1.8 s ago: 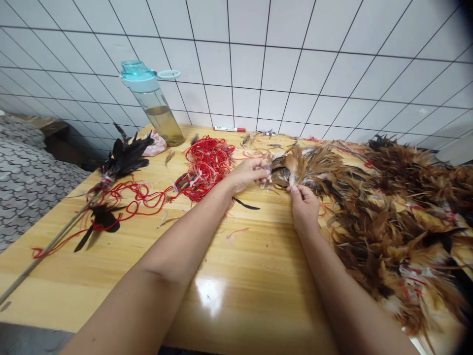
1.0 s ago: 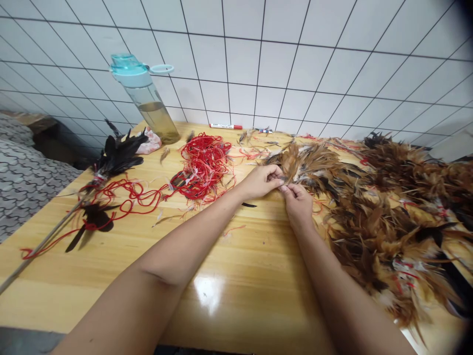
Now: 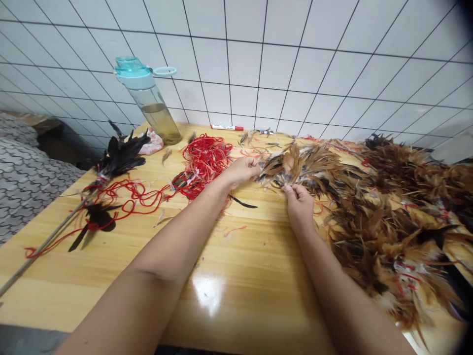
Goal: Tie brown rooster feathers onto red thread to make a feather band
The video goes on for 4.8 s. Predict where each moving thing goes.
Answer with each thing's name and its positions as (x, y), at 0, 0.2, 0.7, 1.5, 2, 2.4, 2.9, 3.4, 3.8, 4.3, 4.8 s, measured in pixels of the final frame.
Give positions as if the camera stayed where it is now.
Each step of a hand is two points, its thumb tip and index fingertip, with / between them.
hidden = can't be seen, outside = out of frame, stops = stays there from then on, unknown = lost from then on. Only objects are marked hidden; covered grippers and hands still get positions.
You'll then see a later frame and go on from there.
curved dark rooster feather: hidden hidden hidden hidden hidden hidden (271, 169) (269, 170) (272, 156) (300, 167) (301, 177)
left hand: (263, 171)/(258, 172) (269, 174)/(262, 174) (280, 184)/(272, 182) (283, 183)/(279, 170) (283, 184)/(280, 170) (286, 189)/(283, 174) (255, 166)/(253, 166) (257, 178)/(254, 182) (259, 168)/(255, 171) (288, 182)/(283, 184) (286, 185)/(285, 184)

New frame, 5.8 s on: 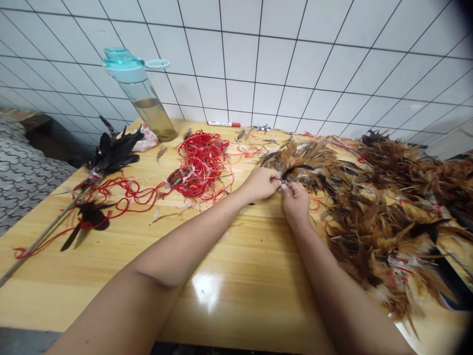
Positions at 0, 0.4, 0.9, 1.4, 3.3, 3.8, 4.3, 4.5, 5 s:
small bunch of dark and brown feathers: (291, 172) (280, 170) (280, 171) (268, 168) (275, 172) (270, 173) (271, 168) (268, 157) (277, 150)
left hand: (278, 183)/(279, 188) (280, 182)/(276, 182) (283, 186)/(279, 184) (284, 181)/(276, 180) (288, 185)/(281, 185) (280, 187)/(274, 183) (278, 180)/(277, 174) (275, 169)/(272, 162) (269, 161)/(263, 160)
right hand: (283, 185)/(285, 194) (278, 187)/(280, 196) (279, 188)/(279, 196) (278, 187)/(274, 190) unknown

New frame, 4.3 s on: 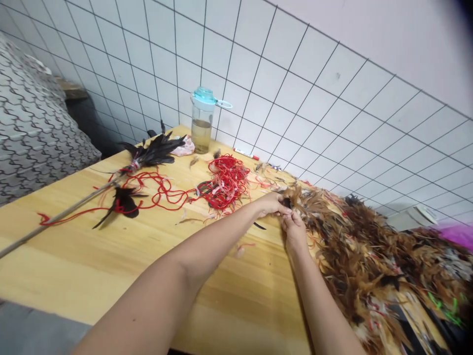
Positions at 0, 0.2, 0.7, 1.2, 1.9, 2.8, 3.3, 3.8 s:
small bunch of dark and brown feathers: (287, 203) (287, 195) (294, 192) (304, 192) (297, 191) (289, 193) stops
left hand: (292, 214)/(290, 209) (293, 205)/(289, 199) (288, 198)/(281, 195) (270, 202)/(265, 204) (280, 195)/(277, 193) (286, 199)/(281, 198) (284, 200)/(282, 198) (290, 203)/(280, 204)
right hand: (285, 211)/(283, 213) (283, 203)/(282, 206) (286, 203)/(284, 209) (295, 202)/(293, 208) (291, 200)/(286, 207) (283, 202)/(278, 206) unknown

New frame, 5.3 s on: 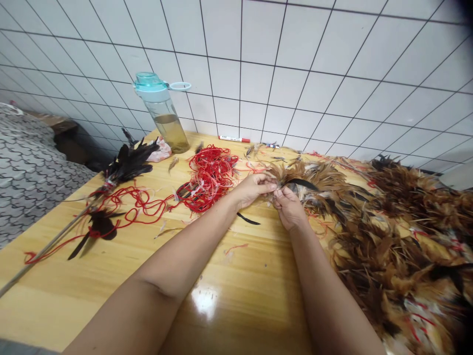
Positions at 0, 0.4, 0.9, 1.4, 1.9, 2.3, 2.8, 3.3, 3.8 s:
small bunch of dark and brown feathers: (296, 183) (302, 186) (303, 184) (305, 185) (298, 180) (291, 177) (289, 177) (293, 178) (297, 180)
left hand: (280, 188)/(274, 186) (286, 194)/(280, 194) (283, 189)/(276, 189) (259, 205)/(259, 201) (279, 186)/(274, 186) (279, 185)/(273, 183) (276, 186)/(275, 184) (277, 187)/(277, 184) (267, 190)/(265, 188)
right hand: (273, 191)/(277, 194) (281, 188)/(286, 191) (281, 184)/(285, 190) (286, 186)/(293, 189) (280, 185)/(284, 191) (276, 186)/(276, 193) (273, 186)/(277, 194) (273, 187)/(278, 196) (278, 184)/(283, 192)

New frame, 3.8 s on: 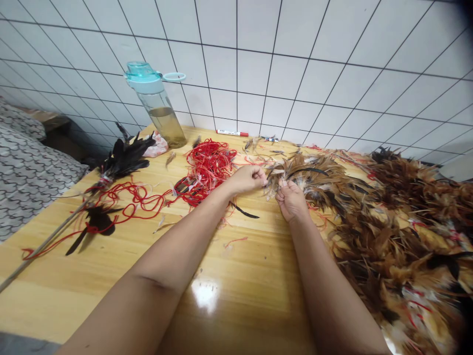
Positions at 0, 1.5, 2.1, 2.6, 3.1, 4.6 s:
small bunch of dark and brown feathers: (297, 173) (298, 173) (297, 173) (292, 172) (287, 171) (288, 175)
left hand: (266, 184)/(264, 182) (256, 179)/(259, 181) (261, 187)/(261, 188) (265, 175)/(261, 177) (279, 180)/(271, 183) (274, 179)/(272, 180)

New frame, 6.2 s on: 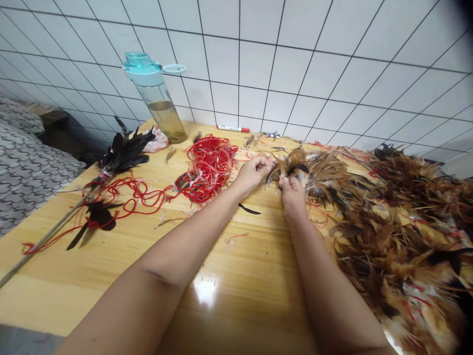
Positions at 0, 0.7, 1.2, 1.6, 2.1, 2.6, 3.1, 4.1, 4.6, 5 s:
left hand: (272, 169)/(269, 169) (271, 185)/(268, 184) (265, 174)/(264, 176) (273, 177)/(272, 177) (279, 183)/(275, 184) (279, 177)/(271, 180) (280, 179)/(273, 178) (278, 180)/(273, 175) (281, 184)/(279, 178) (266, 166)/(267, 168)
right hand: (283, 176)/(281, 185) (289, 175)/(282, 182) (287, 176)/(281, 182) (286, 176)/(281, 182) (285, 176)/(281, 182) (284, 176)/(280, 182) (283, 177)/(279, 183) (272, 179)/(278, 188) (281, 175)/(282, 183) unknown

